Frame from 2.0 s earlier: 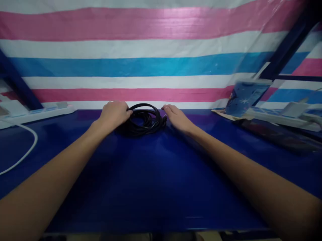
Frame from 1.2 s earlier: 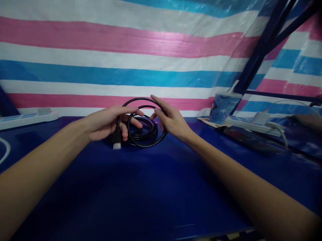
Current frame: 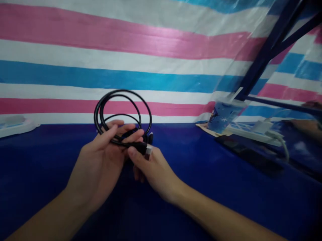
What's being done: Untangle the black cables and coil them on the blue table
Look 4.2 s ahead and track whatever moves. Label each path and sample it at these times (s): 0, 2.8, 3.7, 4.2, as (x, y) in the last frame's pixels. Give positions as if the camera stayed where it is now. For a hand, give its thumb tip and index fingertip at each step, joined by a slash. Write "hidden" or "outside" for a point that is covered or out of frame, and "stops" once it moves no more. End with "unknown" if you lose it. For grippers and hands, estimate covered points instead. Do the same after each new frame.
black HDMI cable: (122, 118) (134, 161) (137, 183) (140, 114)
left hand: (117, 128)/(123, 123) (126, 149)/(128, 143) (143, 160)/(147, 167) (120, 117)/(120, 128)
right hand: (124, 151)/(125, 162) (128, 153)/(122, 137) (140, 153)/(142, 158) (127, 146)/(134, 141)

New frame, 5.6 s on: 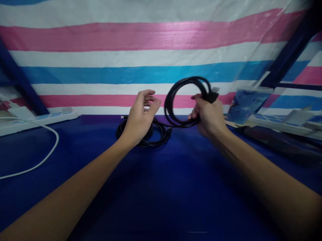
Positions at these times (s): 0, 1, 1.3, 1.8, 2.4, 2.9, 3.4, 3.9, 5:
black HDMI cable: (189, 102) (173, 113) (157, 115) (173, 116) (195, 121) (191, 123) (198, 124) stops
black HDMI cable: (152, 134) (152, 134) (152, 134) (152, 134) (152, 134) (152, 134) (150, 131) (148, 123) (151, 123)
left hand: (161, 102)/(157, 95) (179, 124)/(181, 124) (155, 118)/(154, 114) (171, 119)/(172, 115) (165, 128)/(169, 126) (162, 131)/(164, 131) (161, 141)/(153, 140) (165, 130)/(159, 134) (143, 115)/(146, 111)

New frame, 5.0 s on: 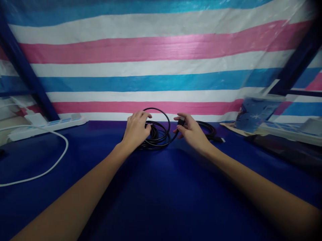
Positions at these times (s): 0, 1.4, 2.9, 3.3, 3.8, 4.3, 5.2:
black HDMI cable: (157, 131) (162, 134) (168, 121) (177, 125) (171, 133) (160, 130) (166, 129)
left hand: (150, 123)/(152, 118) (156, 117)/(150, 112) (156, 114)/(155, 132) (169, 123)/(172, 145) (161, 110)/(169, 118) (185, 131)/(179, 140) (178, 120)/(181, 123)
right hand: (178, 126)/(176, 114) (172, 124)/(168, 126) (177, 127)/(172, 114) (179, 111)/(169, 126) (175, 119)/(174, 117) (176, 127)/(175, 129) (180, 129)/(173, 124)

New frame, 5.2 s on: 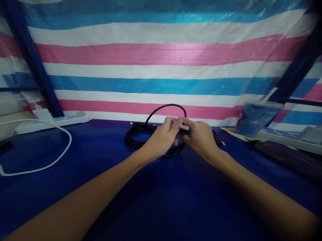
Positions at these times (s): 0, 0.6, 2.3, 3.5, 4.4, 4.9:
black HDMI cable: (169, 129) (181, 125) (190, 121) (205, 122) (203, 132) (197, 127)
left hand: (181, 119)/(183, 123) (163, 118)/(157, 110) (193, 134)/(190, 125) (201, 119)/(199, 114) (199, 130)/(200, 127) (188, 122)/(185, 117)
right hand: (181, 129)/(174, 124) (192, 113)/(187, 103) (190, 117)/(190, 118) (209, 122)/(209, 118) (206, 128)/(198, 126) (205, 128)/(202, 121)

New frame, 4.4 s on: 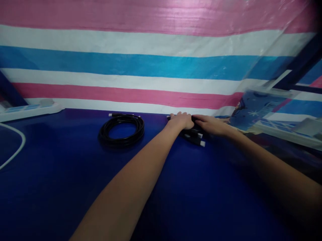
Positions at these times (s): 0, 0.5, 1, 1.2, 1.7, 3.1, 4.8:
black HDMI cable: (194, 125) (187, 119) (193, 123) (192, 125) (193, 124) (186, 128) (186, 128)
black HDMI cable: (122, 129) (122, 129) (122, 129) (122, 129) (122, 129) (89, 88) (77, 66)
left hand: (190, 123)/(191, 119) (178, 113)/(175, 107) (183, 124)/(177, 118) (181, 122)/(181, 118) (187, 113)/(185, 111) (23, 33)/(44, 55) (54, 51)/(71, 57)
right hand: (197, 121)/(189, 117) (197, 119)/(194, 111) (201, 122)/(195, 116) (198, 123)/(194, 115) (200, 115)/(196, 113) (143, 128)/(144, 125) (132, 120)/(138, 110)

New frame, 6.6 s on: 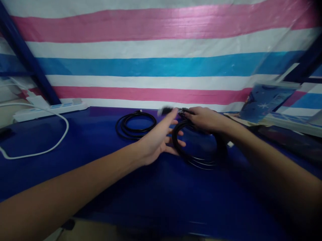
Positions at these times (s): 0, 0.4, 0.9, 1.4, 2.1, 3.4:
black HDMI cable: (199, 143) (186, 134) (185, 134) (166, 115) (172, 127) (178, 117)
left hand: (180, 112)/(180, 123) (167, 130)/(167, 131) (175, 119)/(168, 123) (155, 111)/(155, 111) unknown
right hand: (182, 114)/(188, 122) (186, 99)/(182, 104) (181, 109)/(177, 99) (145, 140)/(142, 109) (170, 92)/(167, 103) (178, 94)/(178, 88)

